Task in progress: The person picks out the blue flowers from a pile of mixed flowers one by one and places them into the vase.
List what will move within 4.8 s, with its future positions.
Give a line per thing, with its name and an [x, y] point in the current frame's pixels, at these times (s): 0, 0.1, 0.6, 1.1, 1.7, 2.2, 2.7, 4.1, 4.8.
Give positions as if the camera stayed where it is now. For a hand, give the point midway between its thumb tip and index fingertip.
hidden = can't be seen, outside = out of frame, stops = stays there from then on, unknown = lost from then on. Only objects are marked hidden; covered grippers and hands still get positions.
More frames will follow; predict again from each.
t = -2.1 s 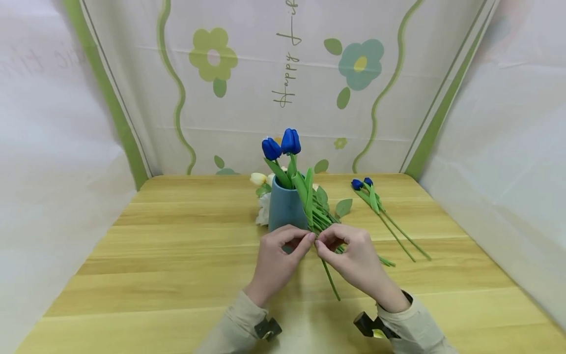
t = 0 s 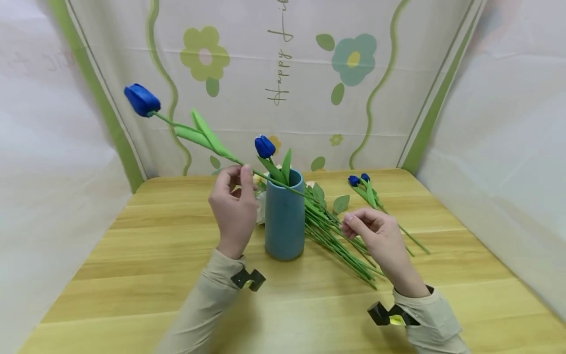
blue tulip: [221, 151] [216, 150] [217, 146] [259, 144] [285, 150] [287, 158] [284, 153] stops
left hand: [249, 168] [242, 165] [242, 163] [273, 173] [285, 185] [287, 185] [275, 186] [275, 205] [276, 206]
right hand: [345, 222] [345, 223] [342, 224] [341, 225] [340, 227] [341, 227] [339, 227] [370, 186] [389, 207]

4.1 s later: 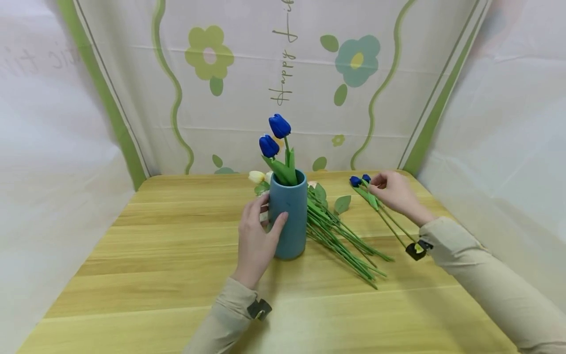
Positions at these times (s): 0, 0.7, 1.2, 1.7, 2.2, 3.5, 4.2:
blue tulip: [378, 209] [378, 209] [378, 209] [375, 208] [372, 207] [351, 208] [339, 204]
right hand: [372, 187] [391, 208] [390, 215] unknown

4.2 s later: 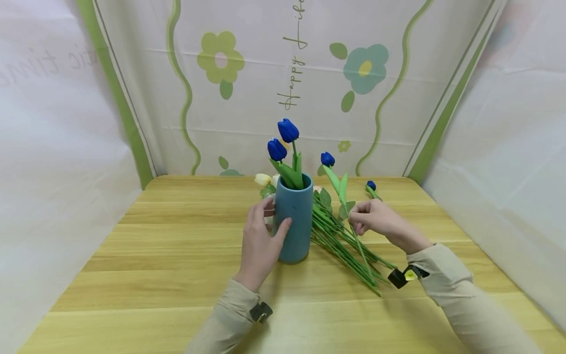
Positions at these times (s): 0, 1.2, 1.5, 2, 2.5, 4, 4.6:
blue tulip: [346, 208] [340, 198] [340, 198] [334, 206] [321, 218] [267, 190] [243, 163]
left hand: [283, 210] [299, 220] [306, 226] [314, 231] [322, 238] [290, 208] [270, 177]
right hand: [352, 223] [341, 227] [339, 230] [336, 238] [327, 248] [339, 228] [344, 227]

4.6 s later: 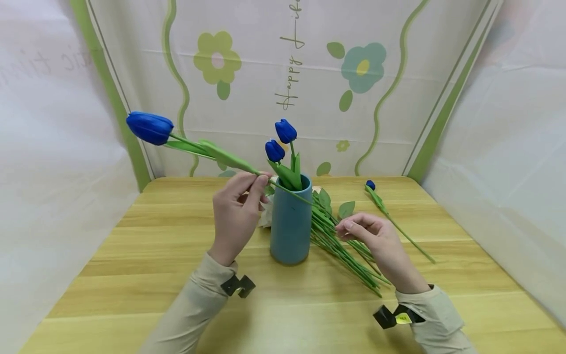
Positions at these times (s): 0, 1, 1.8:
blue tulip: [241, 164] [219, 161] [228, 160]
left hand: [268, 179] [246, 167] [255, 170]

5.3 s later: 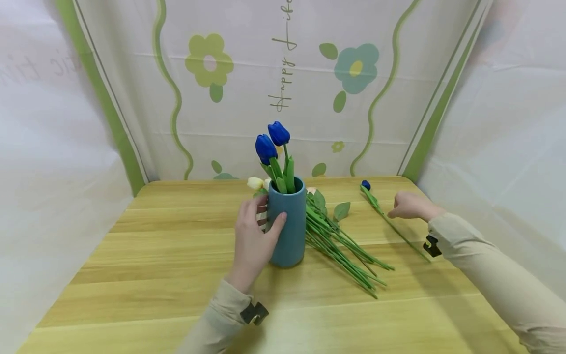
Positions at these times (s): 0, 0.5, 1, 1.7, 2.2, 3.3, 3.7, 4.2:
blue tulip: [383, 215] [383, 215] [384, 219] [379, 218] [387, 212] [351, 188] [348, 190] [340, 190]
left hand: [277, 206] [275, 214] [274, 214] [273, 215] [271, 215] [266, 217] [270, 217] [282, 221]
right hand: [399, 215] [404, 225] [398, 228] [389, 229] [392, 224] [357, 215] [353, 219] [346, 225]

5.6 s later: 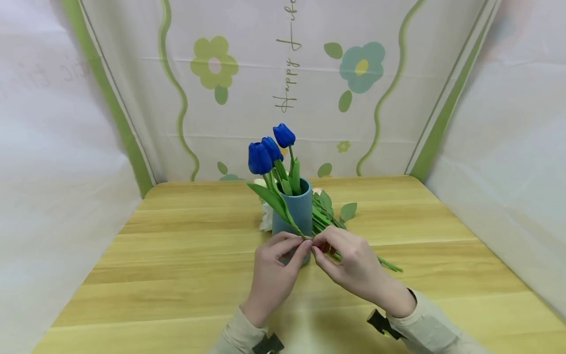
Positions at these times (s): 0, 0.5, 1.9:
blue tulip: hidden [278, 217] [206, 162]

